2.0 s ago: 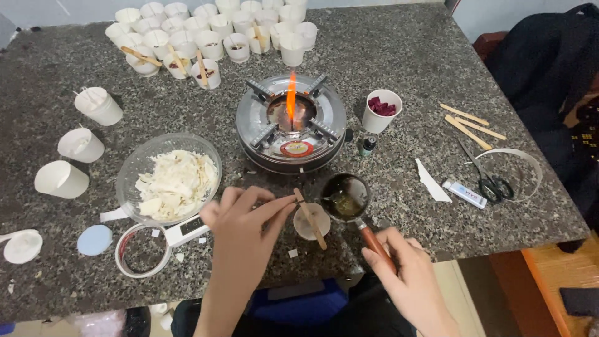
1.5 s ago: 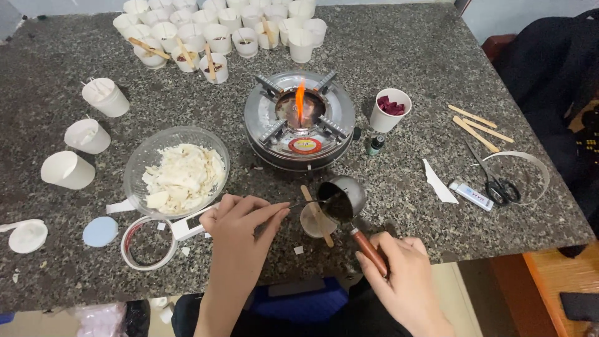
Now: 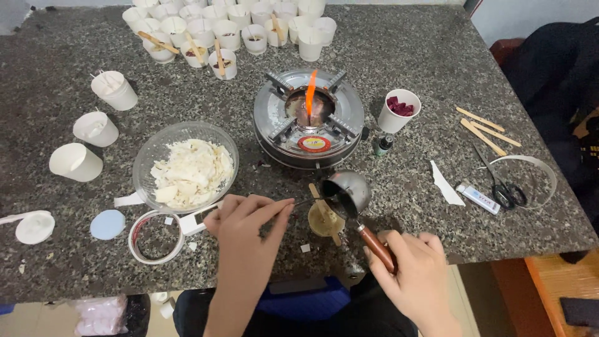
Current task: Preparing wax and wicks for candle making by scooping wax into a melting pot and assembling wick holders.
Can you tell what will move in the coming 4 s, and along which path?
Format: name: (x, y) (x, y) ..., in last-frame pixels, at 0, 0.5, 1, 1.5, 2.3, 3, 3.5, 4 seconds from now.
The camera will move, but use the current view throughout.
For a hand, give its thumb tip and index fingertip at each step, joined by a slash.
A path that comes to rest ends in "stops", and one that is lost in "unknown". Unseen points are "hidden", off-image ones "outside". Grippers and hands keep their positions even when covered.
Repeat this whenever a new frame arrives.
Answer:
small steel melting pot with wooden handle: (349, 200) (361, 194) (354, 195) (347, 199) (372, 188) (393, 189) (424, 167) (429, 166)
small metal spoon: (315, 198) (335, 192) (317, 198) (307, 203) (347, 200) (415, 166) stops
left hand: (291, 210)/(294, 205) (321, 202)/(320, 186) (287, 204)/(297, 191) (279, 209)/(289, 204) (339, 213)/(329, 210) (312, 210)/(304, 190) (295, 220)/(296, 210) (289, 219)/(292, 210)
right hand: (371, 250)/(380, 251) (375, 241)/(381, 243) (378, 249)/(385, 244) (381, 247)/(389, 247) (387, 236)/(389, 248) (407, 231)/(408, 253) (431, 203)/(433, 201) (430, 196)/(455, 190)

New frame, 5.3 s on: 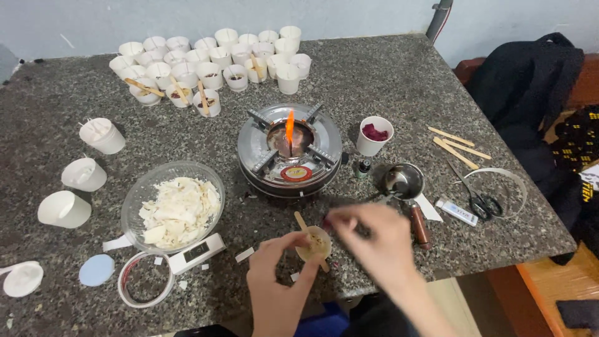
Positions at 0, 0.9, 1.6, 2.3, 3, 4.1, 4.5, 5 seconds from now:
black scissors: (475, 197) (475, 197) (494, 197) (333, 304) (322, 300) stops
dark red dried petal: (327, 223) (304, 247) (298, 249) (299, 252) (301, 255) stops
left hand: (318, 250)/(309, 236) (295, 252)/(294, 254) (291, 253)/(289, 255) (290, 253)/(293, 257) (296, 258)/(294, 255) stops
right hand: (335, 218)/(330, 217) (441, 201)/(431, 191) (489, 202)/(518, 203) (320, 317)/(359, 327) (316, 311)/(348, 323) (310, 316)/(349, 326) (314, 313)/(354, 324) (314, 313)/(353, 325)

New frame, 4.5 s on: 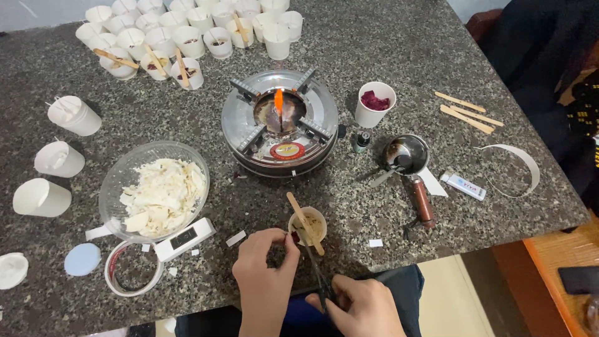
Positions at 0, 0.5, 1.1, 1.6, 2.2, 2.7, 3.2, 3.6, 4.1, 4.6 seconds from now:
right hand: (310, 295)/(351, 306) (309, 295)/(350, 307) (309, 299)/(348, 310) (306, 302)/(347, 311) (309, 300)/(348, 311) (314, 294)/(351, 307) (308, 298)/(348, 309) (307, 299)/(347, 310) (324, 295)/(348, 308) (311, 296)/(344, 307)

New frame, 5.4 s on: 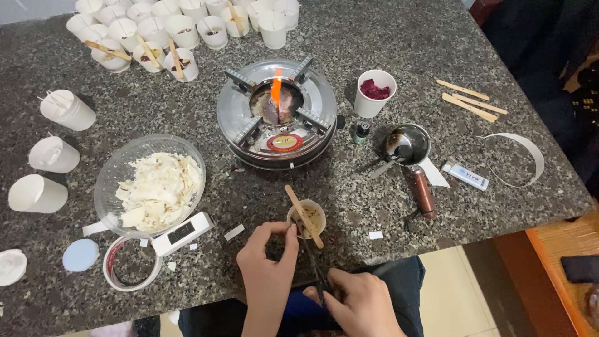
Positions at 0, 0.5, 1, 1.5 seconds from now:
left hand: (291, 228)/(296, 232) (289, 226)/(285, 213) (295, 230)/(300, 227) (292, 231)/(297, 228)
right hand: (325, 295)/(342, 297) (308, 286)/(345, 300) stops

